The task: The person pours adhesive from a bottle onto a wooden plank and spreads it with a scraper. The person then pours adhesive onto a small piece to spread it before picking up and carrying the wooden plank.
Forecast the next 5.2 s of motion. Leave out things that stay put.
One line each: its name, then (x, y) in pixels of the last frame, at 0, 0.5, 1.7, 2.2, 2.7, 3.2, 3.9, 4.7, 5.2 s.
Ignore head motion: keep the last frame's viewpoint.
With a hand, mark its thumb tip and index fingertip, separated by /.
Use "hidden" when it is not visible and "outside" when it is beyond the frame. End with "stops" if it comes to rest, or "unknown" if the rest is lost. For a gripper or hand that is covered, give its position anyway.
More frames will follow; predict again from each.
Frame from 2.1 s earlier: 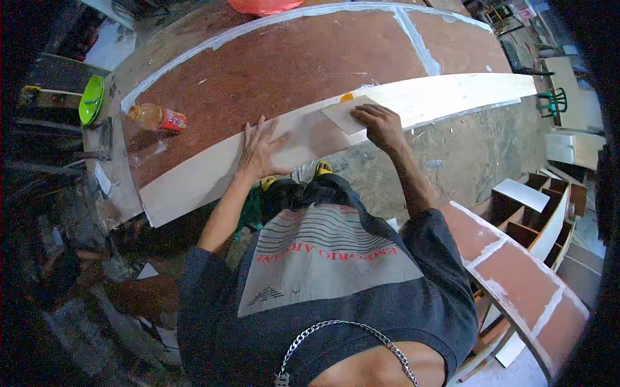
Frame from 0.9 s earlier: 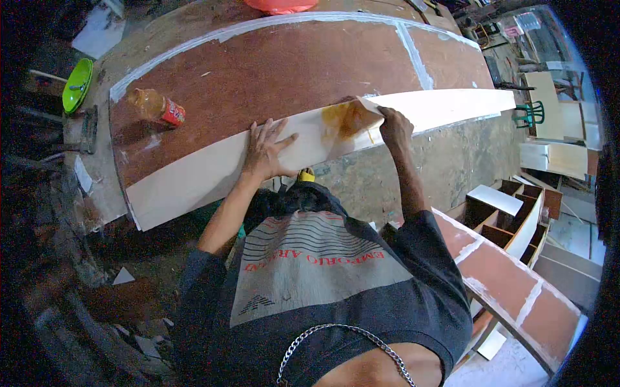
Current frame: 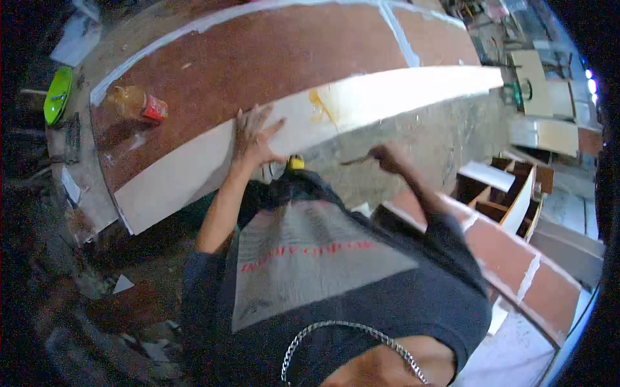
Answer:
flat rectangular scraper: (356, 160) (316, 111) (356, 90) (337, 105) (346, 133) (310, 106) (291, 110) (300, 105) (303, 134)
left hand: (283, 157)/(285, 117) (262, 170)/(263, 131) (291, 153)/(290, 117) (291, 155)/(289, 120) (290, 157)/(285, 114) (268, 166)/(272, 124) (257, 173)/(251, 133) (216, 190)/(200, 142) (215, 191)/(209, 153)
right hand: (382, 158)/(374, 155) (336, 117)/(323, 107) (376, 98)/(367, 90) (368, 103)/(355, 101) (367, 139)/(364, 134) (333, 112)/(328, 106) (311, 120)/(298, 107) (324, 108)/(314, 103) (331, 132)/(317, 130)

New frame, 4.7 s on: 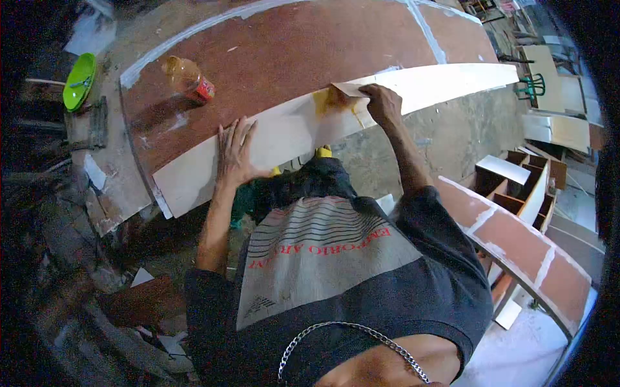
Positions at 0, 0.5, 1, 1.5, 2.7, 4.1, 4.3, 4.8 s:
flat rectangular scraper: (350, 91) (352, 118) (359, 166) (313, 117) (319, 98) (278, 132) (276, 126) (267, 178)
left hand: (267, 170)/(255, 120) (266, 171)/(263, 132) (266, 166)/(262, 129) (237, 188)/(220, 141) (235, 190)/(238, 163) (212, 202)/(206, 162) (208, 204)/(194, 158) (208, 201)/(192, 157)
right hand: (373, 95)/(362, 90) (378, 117)/(365, 115) (381, 166)/(373, 161) (334, 124)/(321, 114) (344, 105)/(334, 97) (307, 136)/(290, 128) (299, 132)/(281, 120) (286, 181)/(271, 170)

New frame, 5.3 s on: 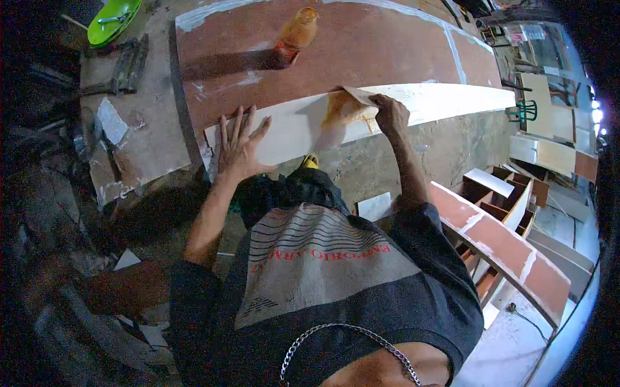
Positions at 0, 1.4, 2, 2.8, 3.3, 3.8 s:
flat rectangular scraper: (360, 97) (329, 116) (322, 129) (321, 109) (333, 145) (301, 127)
left hand: (271, 169)/(270, 118) (278, 168)/(275, 124) (271, 172)/(268, 127) (245, 176)/(248, 135) stops
right hand: (381, 104)/(373, 97) (347, 128)/(336, 112) (335, 142)/(328, 127) (346, 116)/(335, 107) (365, 148)/(350, 144) (331, 141)/(313, 125)

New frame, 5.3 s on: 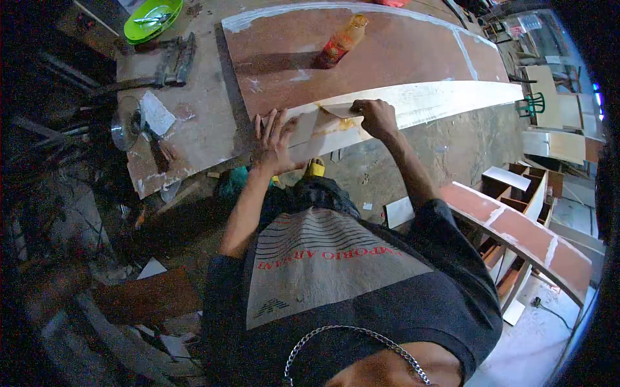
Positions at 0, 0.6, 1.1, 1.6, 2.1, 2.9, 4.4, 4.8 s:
flat rectangular scraper: (341, 110) (358, 161) (317, 120) (315, 146) (331, 105) (315, 118) (305, 133) (314, 130)
left hand: (304, 161)/(295, 119) (306, 157)/(293, 114) (292, 170)/(276, 115) (289, 163)/(271, 113) (289, 167)/(269, 115) (289, 166)/(284, 140) (288, 171)/(283, 150) (292, 167)/(276, 123)
right hand: (366, 114)/(355, 108) (381, 163)/(372, 158) (337, 131)/(320, 113) (331, 157)/(317, 141) (355, 112)/(341, 103) (340, 118)/(327, 114) (331, 140)/(318, 129) (335, 145)/(329, 135)

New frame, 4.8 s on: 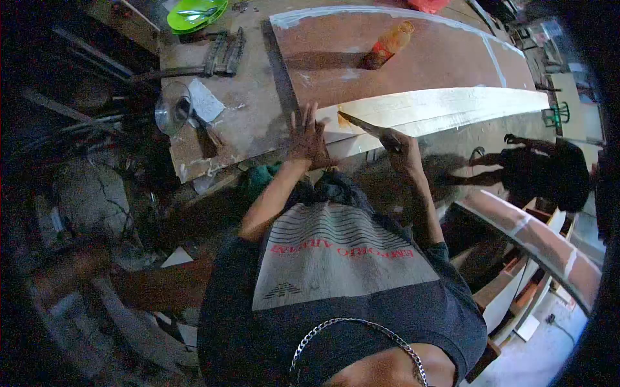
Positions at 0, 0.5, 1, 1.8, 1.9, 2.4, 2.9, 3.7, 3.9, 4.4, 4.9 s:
flat rectangular scraper: (365, 126) (375, 134) (378, 130) (366, 123) (366, 121) (353, 120) (329, 121) (345, 133) (356, 145) (353, 108) (322, 119)
left hand: (342, 159)/(329, 117) (341, 162)/(335, 117) (326, 164)/(327, 138) (327, 166)/(322, 136) (326, 163)/(323, 131) (327, 165)/(322, 137) (326, 164)/(321, 138) (320, 160)/(319, 140) stops
right hand: (385, 141)/(379, 131) (389, 146)/(384, 140) (390, 142)/(388, 137) (381, 135)/(379, 131) (382, 134)/(380, 130) (373, 134)/(363, 121) (350, 130)/(334, 116) (363, 143)/(348, 127) (373, 157)/(359, 141) (376, 120)/(364, 109) (346, 120)/(331, 115)

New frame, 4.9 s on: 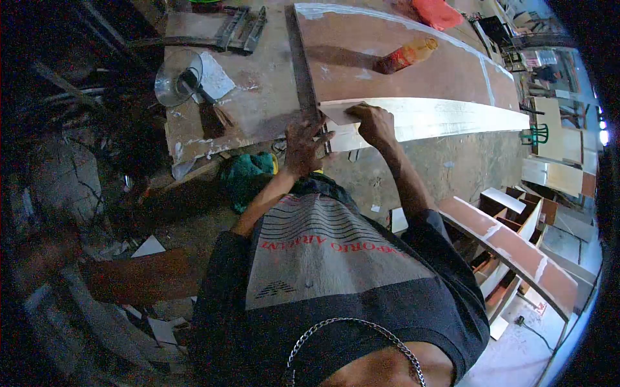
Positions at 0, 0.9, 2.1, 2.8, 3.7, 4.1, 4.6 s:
flat rectangular scraper: (341, 113) (347, 129) (365, 166) (393, 136) (413, 114) (388, 117) (379, 179)
left hand: (332, 154)/(334, 134) (334, 158)/(320, 102) (322, 159)/(332, 106) (333, 156)/(335, 105) (334, 156)/(331, 104) stops
right hand: (364, 117)/(350, 110) (377, 135)/(360, 127) (380, 172)/(365, 167) (410, 151)/(403, 138) (420, 129)/(419, 118) (402, 127)/(396, 120) (388, 183)/(377, 179)

